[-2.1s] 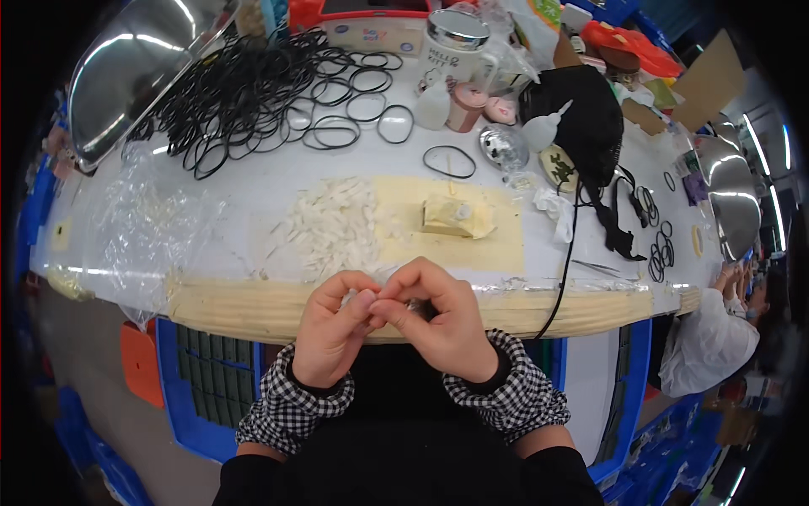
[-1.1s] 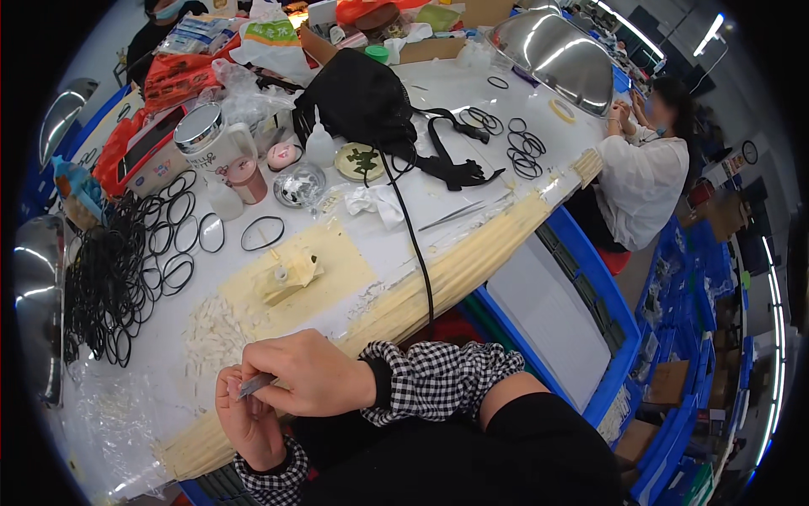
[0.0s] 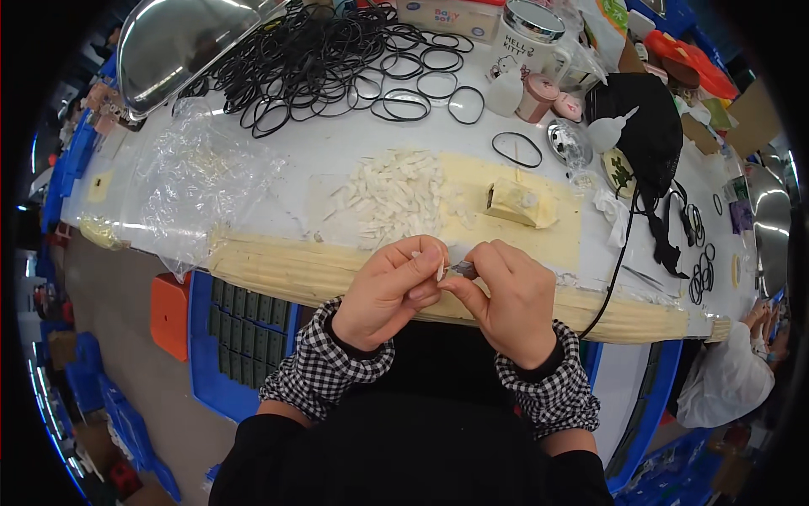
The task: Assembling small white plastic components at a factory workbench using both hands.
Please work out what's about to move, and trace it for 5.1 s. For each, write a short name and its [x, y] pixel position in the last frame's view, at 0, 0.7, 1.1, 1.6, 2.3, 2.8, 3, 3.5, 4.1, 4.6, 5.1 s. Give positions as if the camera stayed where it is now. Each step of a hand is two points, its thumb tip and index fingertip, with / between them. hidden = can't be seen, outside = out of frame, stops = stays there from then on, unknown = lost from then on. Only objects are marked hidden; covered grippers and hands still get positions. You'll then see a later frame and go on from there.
small metal trimming blade: [463, 269] [455, 271] [455, 271] [454, 273] [456, 275] [455, 276] [454, 279] [508, 255] [462, 247] [471, 298] [457, 270]
handful of white plastic pieces: hidden hidden hidden hidden hidden hidden hidden [398, 257] [373, 270] [405, 260] hidden
left hand: [432, 248]/[440, 266] [424, 247]/[436, 265] [423, 251]/[434, 265] [422, 251]/[435, 266] [425, 254]/[438, 268] [426, 253]/[439, 267] [426, 255]/[438, 269] [414, 246]/[424, 262] [373, 228]/[396, 239] [426, 248]/[437, 253] [423, 247]/[431, 270]
right hand: [443, 283]/[480, 272] [435, 282]/[470, 274] [434, 283]/[469, 275] [434, 284]/[469, 276] [435, 288]/[467, 277] [435, 288]/[467, 276] [435, 292]/[466, 280] [487, 260]/[496, 253] [467, 256]/[464, 242] [454, 270]/[460, 257] [432, 283]/[470, 275]

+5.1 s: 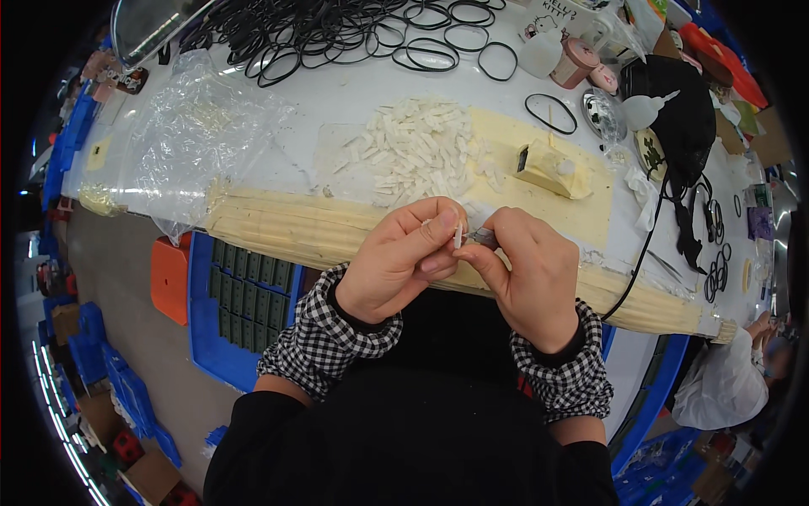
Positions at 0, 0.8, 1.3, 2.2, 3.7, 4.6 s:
small metal trimming blade: [483, 237] [477, 240] [479, 242] [479, 245] [502, 217] [524, 254]
left hand: [446, 209]/[454, 235] [444, 214]/[453, 240] [448, 218]/[453, 240] [448, 222]/[455, 238] [421, 189]/[440, 195] [452, 209]/[466, 216]
right hand: [455, 250]/[497, 243] [453, 254]/[492, 246] [454, 257]/[494, 248] [456, 259]/[496, 251] [493, 222]/[495, 206] [477, 245]/[485, 224]

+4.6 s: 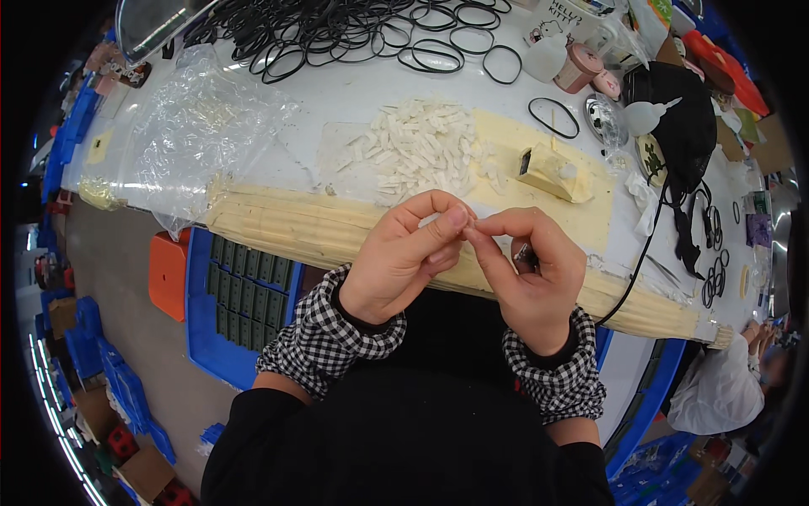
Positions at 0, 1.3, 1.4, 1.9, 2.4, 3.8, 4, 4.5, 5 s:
small metal trimming blade: [526, 257] [485, 244] [483, 245] [484, 245] [483, 246] [524, 240] [522, 241] [519, 257] [498, 244]
small white plastic piece: [470, 223] [463, 245] [461, 245] [461, 245] [460, 245] hidden hidden hidden hidden
small white plastic piece: hidden hidden hidden hidden hidden hidden [479, 228] [471, 235] [464, 238]
handful of white plastic pieces: hidden hidden hidden hidden hidden [412, 215] [427, 227] [425, 223] hidden
left hand: [456, 210]/[469, 217] [452, 213]/[457, 243] [451, 214]/[456, 242] [450, 215]/[455, 242] [451, 218]/[456, 240] [440, 205]/[457, 207] [460, 224]/[475, 219] [456, 217]/[467, 220] [455, 206]/[460, 234]
right hand: [480, 246]/[488, 226] [459, 256]/[499, 252] [458, 258]/[499, 253] [458, 256]/[500, 252] [459, 258]/[501, 251] [488, 232]/[499, 227] [486, 232]/[493, 227] [476, 245]/[481, 238] [461, 263]/[489, 242]

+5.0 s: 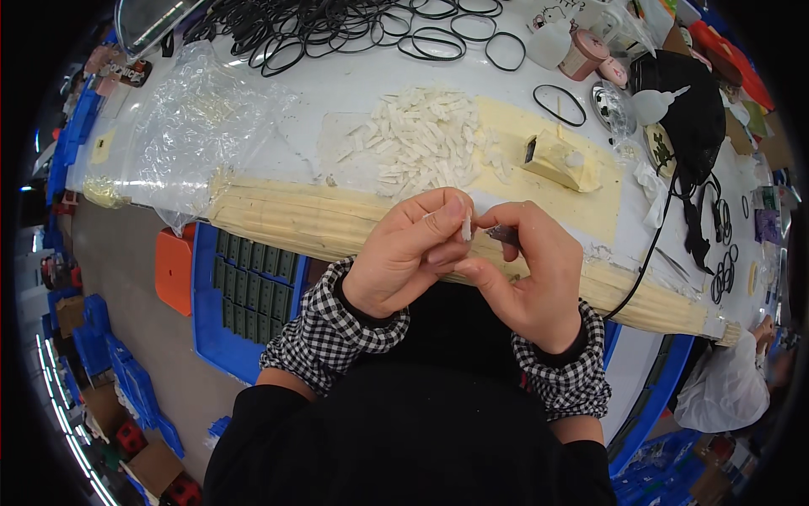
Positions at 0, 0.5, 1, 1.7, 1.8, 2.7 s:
small metal trimming blade: [502, 234] [487, 236] stops
right hand: [463, 254]/[492, 232] [463, 249]/[506, 236] [463, 252]/[507, 243] stops

